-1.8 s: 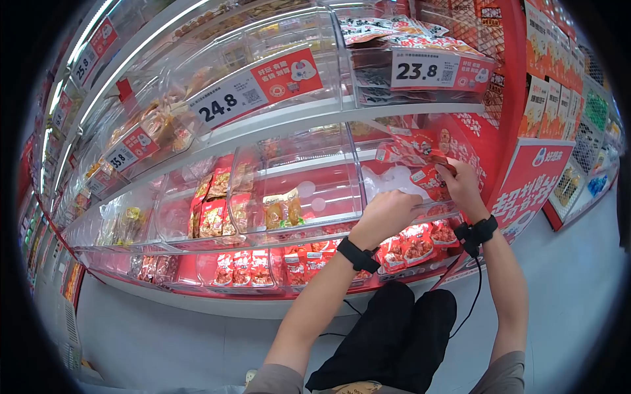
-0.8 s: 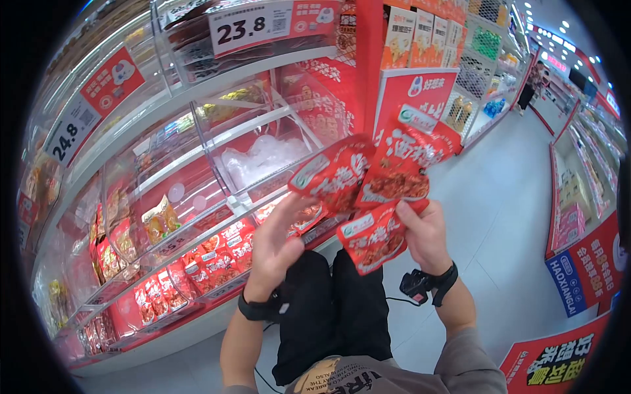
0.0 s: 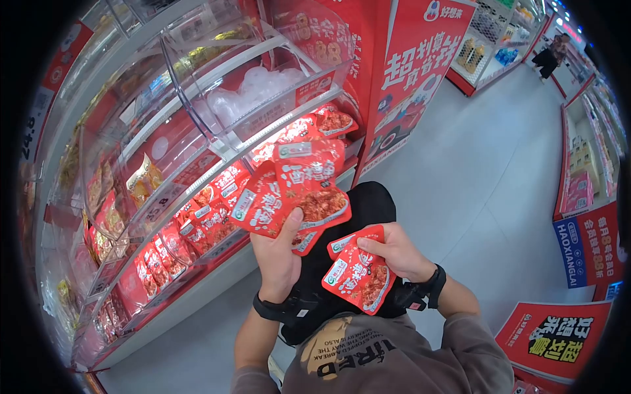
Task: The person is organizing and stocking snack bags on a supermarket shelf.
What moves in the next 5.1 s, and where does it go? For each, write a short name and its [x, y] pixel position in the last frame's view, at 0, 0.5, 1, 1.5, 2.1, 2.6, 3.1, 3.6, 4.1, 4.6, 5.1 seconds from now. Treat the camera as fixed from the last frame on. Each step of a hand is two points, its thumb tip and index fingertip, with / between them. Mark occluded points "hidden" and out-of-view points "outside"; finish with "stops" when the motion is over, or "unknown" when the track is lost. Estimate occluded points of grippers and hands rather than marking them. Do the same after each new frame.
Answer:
red fish snack bag: [353, 242] [393, 189] [386, 196] [374, 193] [411, 202] [384, 179] [286, 53] [231, 108] stops
red fish snack bag: [360, 277] [380, 230] [369, 237] [364, 237] [343, 209] [365, 225] [242, 265] [230, 264] [247, 245] [372, 169] [279, 57]
red fish snack bag: [314, 184] [339, 209] [354, 196] [345, 197] hidden hidden [229, 221] [212, 230] [220, 208] [304, 246] [259, 261]
red fish snack bag: [261, 204] [290, 218] [321, 221] [321, 222] [290, 221] [303, 226] [197, 269] [191, 276] [196, 272] [250, 260] [217, 278]
red fish snack bag: [306, 240] [326, 263] [343, 266] [339, 262] [325, 262] [336, 272] [249, 305] [235, 306] [248, 294] [294, 294] [260, 306]
left hand: [294, 211]/[279, 193] [326, 235]/[311, 210] [349, 242]/[345, 221] [345, 237]/[344, 219] [320, 235]/[311, 213] [336, 248]/[328, 221] [228, 286]/[216, 259] [219, 289]/[206, 266] [230, 276]/[214, 255] [281, 273]/[265, 250] [241, 286]/[230, 266]
right hand: [361, 238]/[353, 241] [406, 191]/[391, 187] [394, 198]/[386, 196] [388, 204]/[384, 202] [438, 185]/[422, 184] [403, 193]/[390, 187] [304, 63]/[301, 51] [260, 100]/[257, 92] [276, 242]/[271, 229] [394, 168]/[386, 160] [290, 39]/[294, 39]

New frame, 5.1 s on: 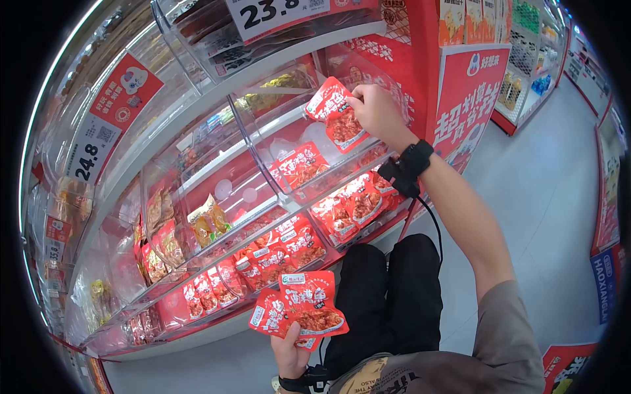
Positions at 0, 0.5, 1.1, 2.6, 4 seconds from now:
red fish snack bag: [338, 115] [336, 145] stops
red fish snack bag: [313, 303] [323, 298] [348, 259] [350, 135] hidden
red fish snack bag: [271, 314] [275, 306] [289, 290] [285, 306] [281, 131]
red fish snack bag: [308, 342] [312, 337] [333, 316] [316, 313] hidden
left hand: [293, 323]/[284, 305] [298, 318]/[290, 298] [323, 299]/[304, 276] [301, 312]/[286, 293] [321, 330]/[332, 324]
right hand: [349, 101]/[352, 101] [351, 115]/[349, 109] [389, 271]/[375, 254] [338, 132]/[353, 124] [295, 114]/[296, 116]

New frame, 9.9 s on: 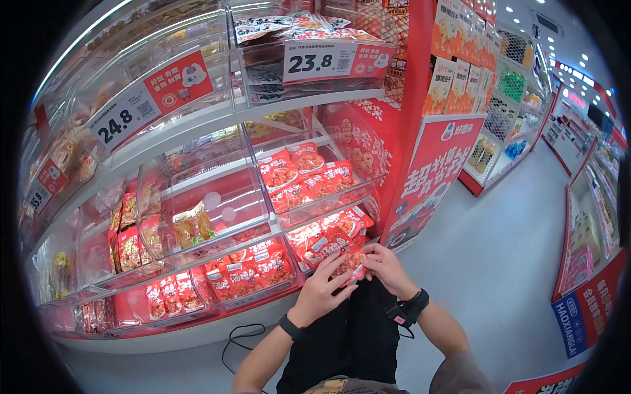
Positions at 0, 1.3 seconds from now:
red fish snack bag: [351, 262] [313, 153]
left hand: [353, 288]/[353, 273] [340, 259]/[329, 235]
right hand: [363, 257]/[360, 253] [345, 185]/[341, 163]

